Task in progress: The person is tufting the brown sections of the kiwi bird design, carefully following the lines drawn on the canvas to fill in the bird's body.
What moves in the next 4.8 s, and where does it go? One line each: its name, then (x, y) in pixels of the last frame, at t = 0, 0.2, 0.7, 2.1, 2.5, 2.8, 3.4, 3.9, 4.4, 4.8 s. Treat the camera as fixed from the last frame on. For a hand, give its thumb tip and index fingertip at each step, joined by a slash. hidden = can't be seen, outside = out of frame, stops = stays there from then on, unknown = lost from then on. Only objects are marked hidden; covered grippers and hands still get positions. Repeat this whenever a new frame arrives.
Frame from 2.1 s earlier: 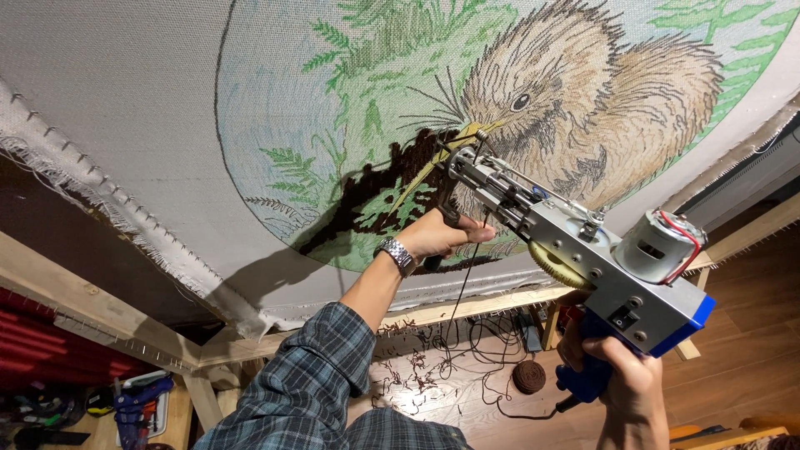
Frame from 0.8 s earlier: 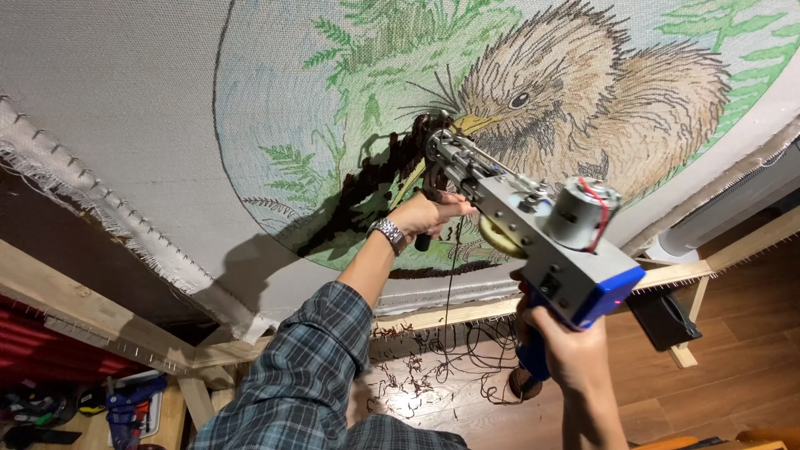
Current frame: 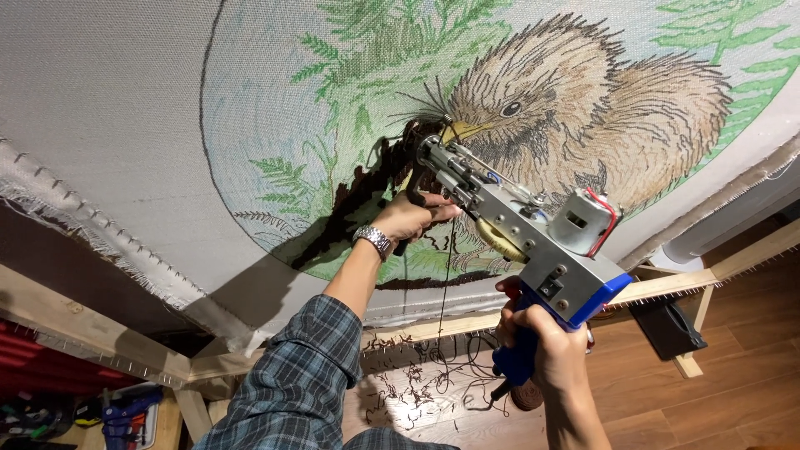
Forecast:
silver and blue tufting gun: (535, 246) (539, 247) (539, 239) (639, 328) (632, 334) (619, 328) (608, 329) (604, 321) (583, 299) (570, 279)
left hand: (461, 211)/(450, 202) (464, 210)/(456, 203) (461, 201)/(458, 194) (416, 171)/(418, 171) (418, 170)/(419, 168) (434, 217)/(432, 211) (487, 260)/(495, 258) (495, 267)/(491, 254) (487, 253)/(479, 231) (478, 240)/(470, 220)
right hand: (518, 315)/(508, 295) (522, 317)/(510, 295) (525, 309)/(521, 288) (622, 395)/(614, 379) (618, 405)/(609, 378) (607, 404)/(599, 371) (599, 405)/(594, 373) (594, 400)/(589, 361) (575, 373)/(565, 343) (560, 353)/(551, 325)

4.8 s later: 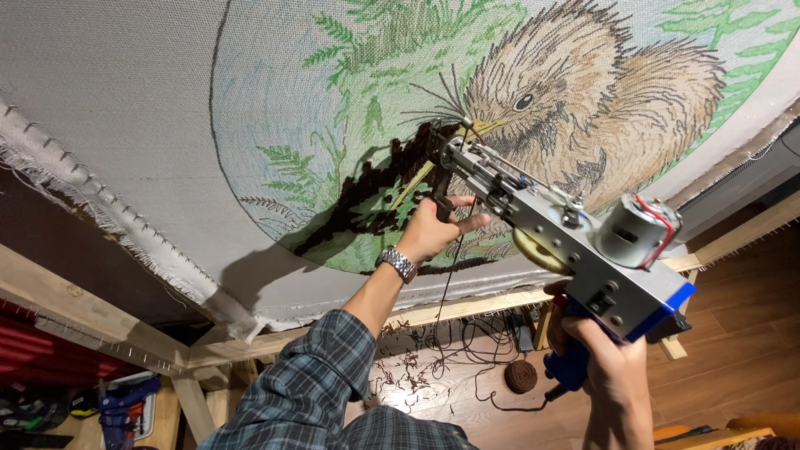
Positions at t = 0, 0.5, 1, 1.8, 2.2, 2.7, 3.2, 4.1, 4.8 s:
silver and blue tufting gun: (574, 251) (498, 228) (544, 223) (585, 269) (585, 265) (556, 235) (511, 216) (546, 214) (612, 268)
left hand: (485, 216)/(473, 199) (451, 192)/(446, 180) (468, 197)/(455, 190) (491, 227)/(486, 223) (492, 224)/(484, 220) (485, 204)/(480, 199) (458, 191)/(445, 195) (474, 180)/(441, 194) (506, 227)/(508, 225)
right hand: (565, 318)/(557, 294) (519, 295)/(531, 268) (523, 290)/(519, 269) (580, 343)/(587, 331) (580, 343)/(557, 307) (555, 307)/(567, 273) (528, 285)/(533, 281) (535, 277)/(524, 263) (614, 341)/(602, 308)

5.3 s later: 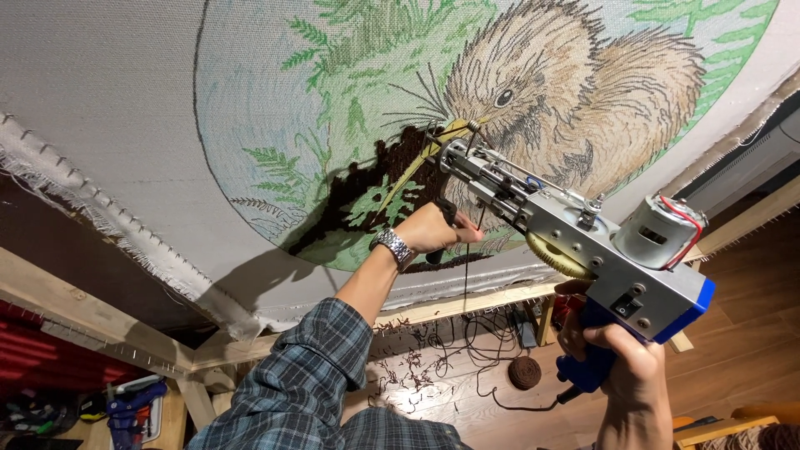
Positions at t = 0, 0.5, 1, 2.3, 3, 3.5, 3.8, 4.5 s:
silver and blue tufting gun: (591, 254) (576, 237) (550, 212) (537, 212) (604, 258) (560, 260) (549, 251) (479, 217)
left hand: (481, 238)/(466, 250) (475, 234)/(467, 240) (477, 209)/(470, 214) (465, 187)/(455, 177) (496, 227)/(493, 227) (468, 240)/(462, 244) (460, 234)/(457, 241) (429, 204)/(429, 200)
right hand: (588, 328)/(586, 308) (573, 313)/(545, 277) (544, 283)/(531, 256) (527, 275)/(519, 251) (597, 336)/(582, 304) (559, 336)/(538, 297) (544, 327)/(523, 293) (488, 294)/(491, 269)

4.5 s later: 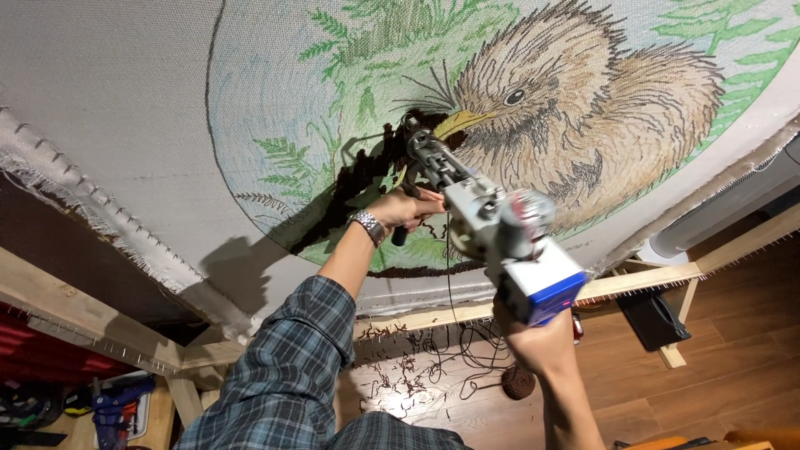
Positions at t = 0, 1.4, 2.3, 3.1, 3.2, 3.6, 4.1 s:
silver and blue tufting gun: (490, 231) (514, 236) (514, 237) (586, 273) (604, 283) (594, 307) (435, 290)
left hand: (437, 214)/(437, 209) (425, 202)/(382, 178) (441, 189)/(432, 193) (493, 227)/(487, 244) (494, 239)/(507, 239) (488, 265)/(483, 280) (362, 314)/(361, 325)
right hand: (498, 313)/(501, 287) (497, 308)/(475, 285) (496, 308)/(484, 283) (589, 343)/(580, 309) (605, 357)/(591, 332) (601, 370)/(588, 339) (480, 359)/(488, 289)

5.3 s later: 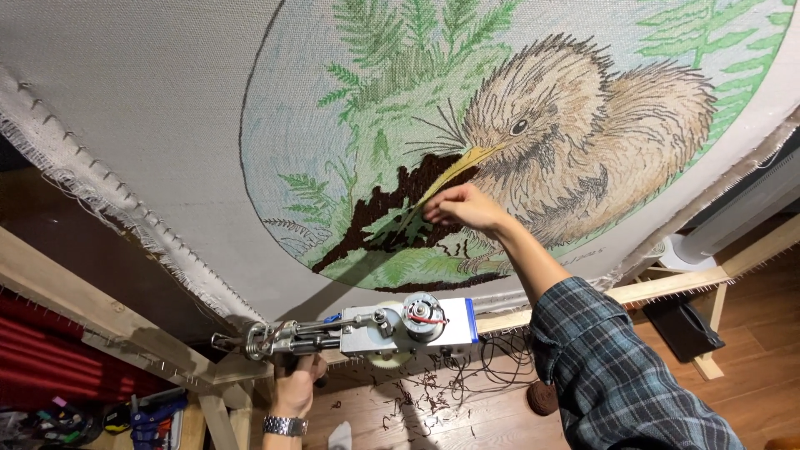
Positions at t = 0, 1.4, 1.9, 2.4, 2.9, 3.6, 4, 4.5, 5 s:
silver and blue tufting gun: (372, 331) (424, 320) (451, 355) (473, 358) (496, 352) (535, 330) (565, 314) (549, 283) (402, 155)
left hand: (311, 346)/(318, 362) (359, 338)/(356, 343) (374, 358)/(366, 370) (394, 348)/(393, 356) (413, 339)/(409, 347) (443, 312)/(438, 303) (459, 274)/(460, 269) (433, 253)/(436, 259) (288, 181)/(295, 180)
right hand: (437, 208)/(423, 208) (463, 361)/(457, 330) (487, 398)/(482, 374) (506, 408)/(511, 363) (523, 407)/(540, 363) (551, 384)/(547, 381) (580, 376)/(577, 372) (544, 352)/(549, 315) (422, 244)/(414, 222)

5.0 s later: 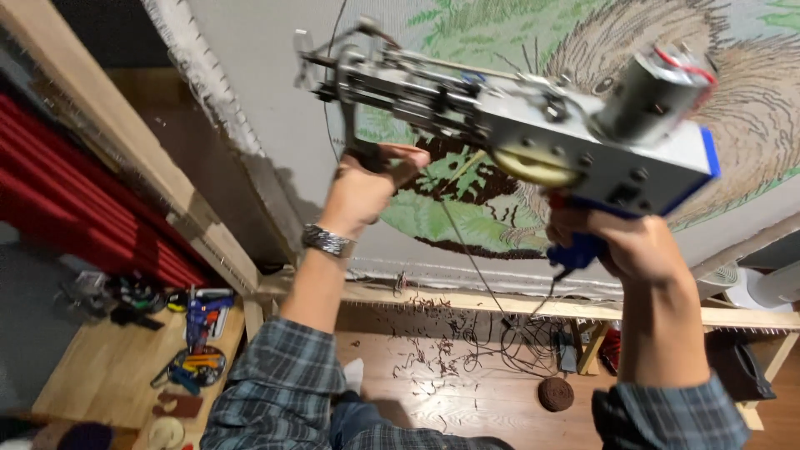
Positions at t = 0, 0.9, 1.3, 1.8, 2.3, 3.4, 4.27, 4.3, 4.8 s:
silver and blue tufting gun: (550, 138) (485, 203) (531, 270) (529, 311) (510, 317) (511, 312) (501, 293) (500, 291) (460, 271)
left hand: (424, 158)/(424, 158) (388, 243)/(385, 238) (430, 281)/(429, 283) (435, 285)/(431, 272) (432, 270)/(408, 274) (434, 273)/(411, 274) (431, 256)/(410, 257) (430, 254)/(409, 255) (403, 218)/(389, 222)
right hand: (566, 222)/(557, 202) (496, 255)/(495, 251) (531, 338)/(535, 327) (524, 376)/(537, 366) (490, 368)/(507, 362) (498, 366)/(511, 364) (487, 347)/(514, 342) (486, 347)/(519, 340) (474, 311)/(482, 290)

